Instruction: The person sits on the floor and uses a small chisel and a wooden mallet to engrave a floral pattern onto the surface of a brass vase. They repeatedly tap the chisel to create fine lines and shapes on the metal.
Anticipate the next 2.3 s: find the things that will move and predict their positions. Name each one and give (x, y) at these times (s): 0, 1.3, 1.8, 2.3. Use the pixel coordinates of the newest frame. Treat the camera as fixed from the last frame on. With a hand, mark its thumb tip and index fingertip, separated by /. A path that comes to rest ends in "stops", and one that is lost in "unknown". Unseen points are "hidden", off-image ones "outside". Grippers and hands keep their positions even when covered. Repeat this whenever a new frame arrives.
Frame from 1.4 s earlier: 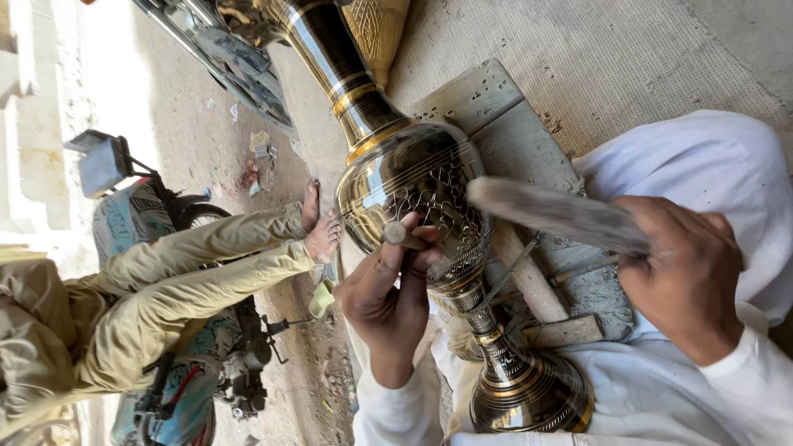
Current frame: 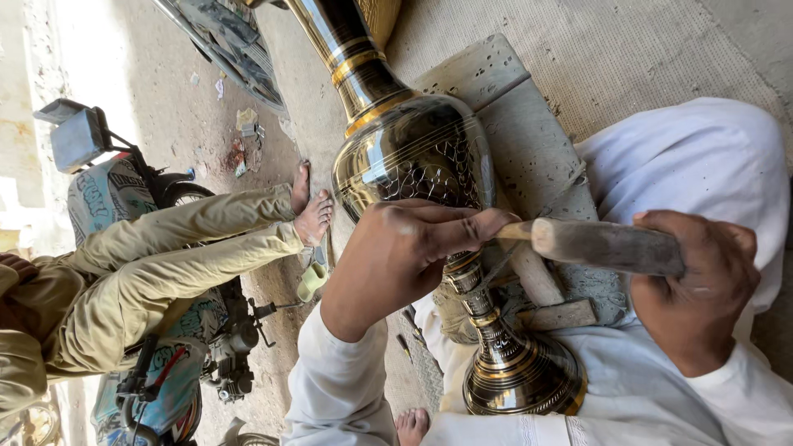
wooden mallet: (610, 247) (709, 67) (368, 78) (353, 258)
small metal chisel: (511, 230) (432, 199) (398, 234) hidden
left hand: (447, 234)/(502, 218) (427, 217)/(426, 186) (413, 236)/(384, 227) (421, 236)/(406, 229)
right hand: (640, 233)/(671, 216) (633, 137)/(624, 88) (573, 112)/(515, 61) (620, 180)/(524, 95)

